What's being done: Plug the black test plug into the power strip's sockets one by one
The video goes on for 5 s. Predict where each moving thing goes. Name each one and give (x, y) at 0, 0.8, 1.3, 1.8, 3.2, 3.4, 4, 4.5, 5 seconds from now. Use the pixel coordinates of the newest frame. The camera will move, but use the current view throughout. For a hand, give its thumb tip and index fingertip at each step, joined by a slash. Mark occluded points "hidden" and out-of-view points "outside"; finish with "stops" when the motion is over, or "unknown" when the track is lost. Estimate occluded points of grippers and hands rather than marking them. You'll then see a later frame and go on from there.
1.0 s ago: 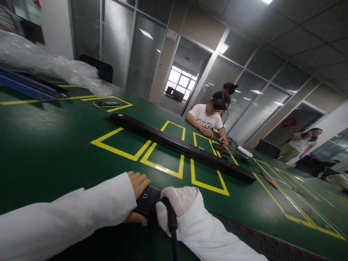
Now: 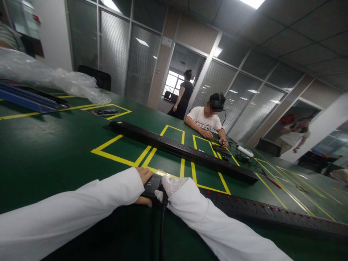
black test plug with cable: (163, 191) (144, 196) (144, 196) (144, 196) hidden (142, 203) (149, 194) stops
long black power strip with red lights: (253, 212) (244, 210) (230, 224) (225, 229) (215, 216) (215, 216) (219, 211) (219, 212) (233, 223)
left hand: (147, 200)/(151, 177) (149, 195)/(149, 172) (134, 203)/(137, 175) (128, 205)/(134, 180) (134, 207)/(142, 191) (135, 204)/(143, 192) (136, 192)/(146, 185) (137, 194)/(146, 185) (139, 199)/(146, 184)

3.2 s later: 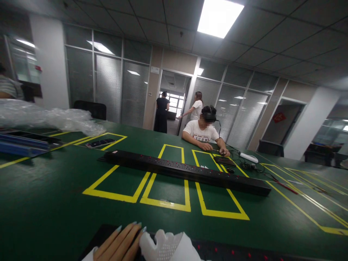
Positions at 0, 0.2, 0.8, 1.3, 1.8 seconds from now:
black test plug with cable: hidden (143, 255) (149, 241) stops
long black power strip with red lights: (234, 254) (233, 254) (236, 245) (236, 246) (257, 260)
left hand: outside/(142, 236) (133, 259)/(143, 239) (135, 240)/(146, 226) (136, 243)/(146, 226) (139, 249)/(146, 225)

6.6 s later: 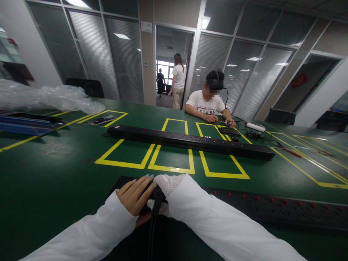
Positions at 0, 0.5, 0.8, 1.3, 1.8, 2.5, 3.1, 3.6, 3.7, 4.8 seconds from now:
black test plug with cable: hidden hidden hidden (176, 175) (183, 180) (172, 198) (158, 203) stops
long black power strip with red lights: (250, 207) (251, 207) (251, 208) (257, 208) (271, 214) (269, 212) (255, 211) stops
left hand: (148, 202)/(156, 183) (149, 203)/(156, 184) (152, 204)/(156, 184) (154, 204)/(157, 182) (166, 208)/(164, 175) (173, 206)/(168, 183) (150, 197)/(157, 185) (157, 208)/(156, 185) (158, 211)/(157, 185) (150, 192)/(159, 182)

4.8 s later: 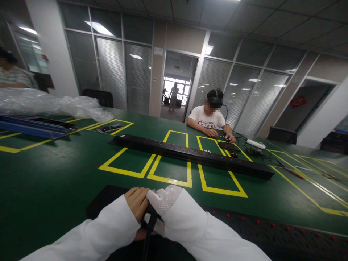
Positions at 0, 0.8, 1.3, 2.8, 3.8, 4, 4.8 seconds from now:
right hand: (146, 215)/(152, 190) (147, 218)/(152, 193) (145, 217)/(152, 198) (145, 213)/(152, 197) (147, 211)/(152, 196) (146, 216)/(151, 196) (148, 217)/(150, 199)

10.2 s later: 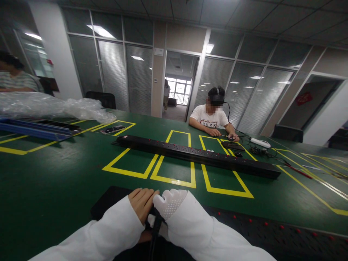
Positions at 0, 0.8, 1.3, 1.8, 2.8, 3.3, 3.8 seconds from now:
left hand: (153, 205)/(159, 192) (151, 202)/(159, 192) (151, 202)/(159, 192) (150, 200)/(159, 192) (153, 221)/(161, 194) (156, 227)/(159, 196) (154, 224)/(158, 199)
right hand: (152, 218)/(159, 198) (152, 218)/(158, 198) (152, 218)/(158, 198) (152, 217)/(159, 198) (156, 216)/(158, 200) (160, 212)/(155, 191) unknown

